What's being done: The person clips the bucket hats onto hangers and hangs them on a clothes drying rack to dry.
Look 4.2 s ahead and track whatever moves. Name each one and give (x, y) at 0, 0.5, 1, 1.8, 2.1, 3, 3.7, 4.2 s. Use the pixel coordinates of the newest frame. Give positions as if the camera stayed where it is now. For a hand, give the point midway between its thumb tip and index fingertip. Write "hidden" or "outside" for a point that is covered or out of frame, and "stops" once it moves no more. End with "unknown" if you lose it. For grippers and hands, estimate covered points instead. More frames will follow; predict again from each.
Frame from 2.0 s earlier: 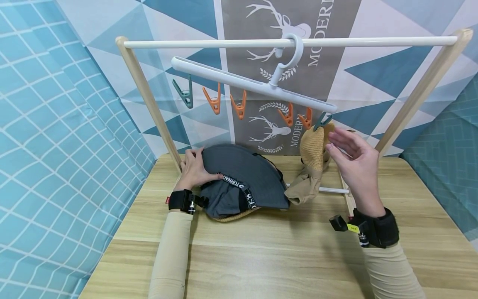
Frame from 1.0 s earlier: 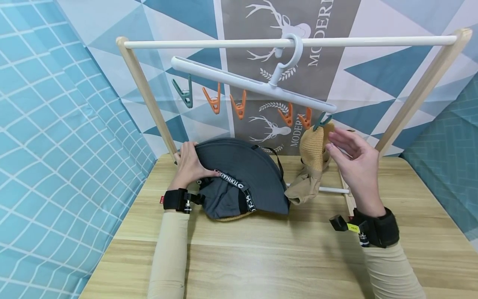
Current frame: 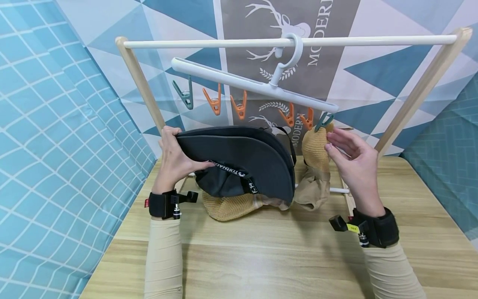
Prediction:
dark gray bucket hat: (239, 164) (243, 167) (254, 176) (261, 179) (261, 170) (258, 158) (257, 158) (254, 163)
left hand: (193, 147) (194, 148) (205, 153) (215, 153) (210, 142) (223, 146) (225, 150) (231, 155)
right hand: (328, 137) (323, 139) (295, 158) (283, 180) (289, 173) (289, 162) (290, 162) (293, 160)

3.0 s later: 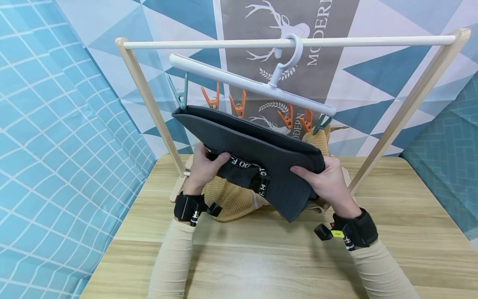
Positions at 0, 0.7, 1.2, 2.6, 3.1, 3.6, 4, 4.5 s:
dark gray bucket hat: (258, 158) (257, 158) (254, 163) (270, 150) (269, 152) (267, 154) (272, 167) (271, 168)
left hand: (223, 146) (225, 150) (231, 155) (230, 151) (226, 151) (225, 151) (236, 159) (238, 157)
right hand: (289, 162) (290, 162) (293, 160) (301, 172) (296, 175) (299, 162) (299, 163) (300, 166)

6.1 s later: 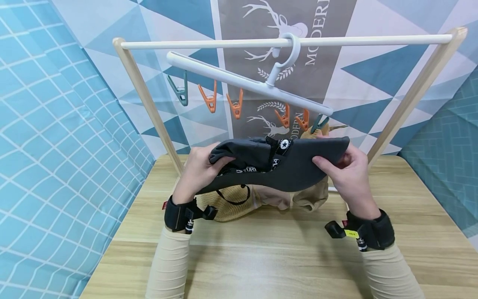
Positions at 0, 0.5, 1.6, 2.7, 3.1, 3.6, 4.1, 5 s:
dark gray bucket hat: (273, 164) (274, 163) (270, 163) (252, 161) (244, 159) (237, 157) (235, 147) (239, 144)
left hand: (227, 158) (230, 159) (222, 154) (205, 148) (197, 152) (192, 153) (189, 152) (200, 152)
right hand: (315, 148) (318, 150) (305, 173) (289, 173) (291, 165) (295, 159) (301, 154) (304, 152)

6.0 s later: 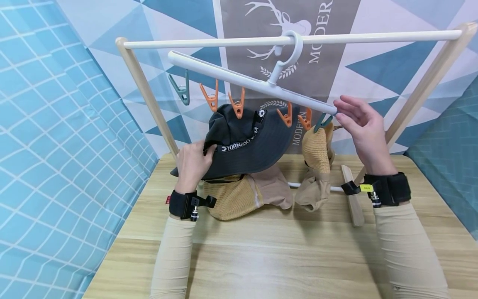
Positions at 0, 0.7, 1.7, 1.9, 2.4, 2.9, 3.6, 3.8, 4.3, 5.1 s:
dark gray bucket hat: (242, 143) (242, 143) (252, 152) (252, 153) (260, 156) (259, 154) (255, 152) (253, 151) (250, 150) (248, 149)
white hanger with orange and green clips: (255, 85) (257, 85) (267, 90) (267, 89) (264, 88) (265, 90) (268, 92) (267, 93) (265, 95) (259, 94)
left hand: (204, 151) (205, 151) (210, 158) (213, 160) (226, 159) (225, 156) (219, 156) (217, 156) stops
right hand: (337, 104) (333, 108) (350, 90) (349, 90) (345, 93) (348, 96) (347, 112) (346, 116) (325, 127) (307, 141)

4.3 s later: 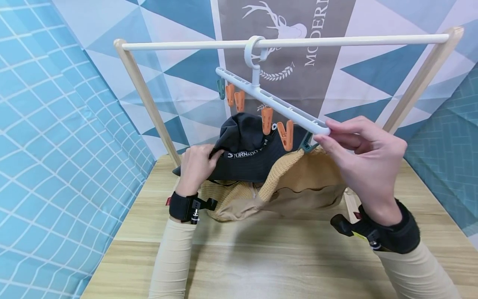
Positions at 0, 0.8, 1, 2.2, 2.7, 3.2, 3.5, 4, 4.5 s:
dark gray bucket hat: (247, 150) (245, 149) (245, 149) (238, 146) (232, 143) (233, 139) (236, 145) (241, 147) (242, 148)
white hanger with orange and green clips: (262, 96) (257, 95) (255, 94) (252, 91) stops
left hand: (213, 157) (211, 157) (211, 157) (202, 153) (201, 140) (198, 136) (200, 139) (206, 142) (208, 143)
right hand: (320, 128) (303, 142) (301, 146) (297, 141) (313, 111) (306, 104) (300, 99) (280, 103) (266, 101)

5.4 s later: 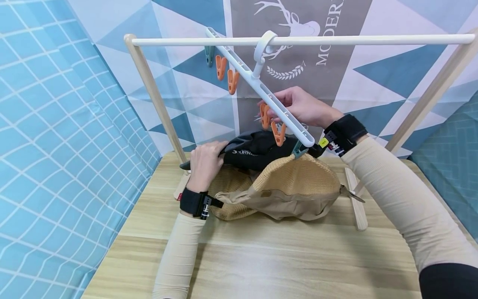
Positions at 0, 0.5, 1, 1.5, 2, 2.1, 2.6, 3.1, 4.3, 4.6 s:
left hand: (220, 144) (225, 144) (225, 144) (224, 145) (223, 146) (224, 144) (226, 142) (228, 140) stops

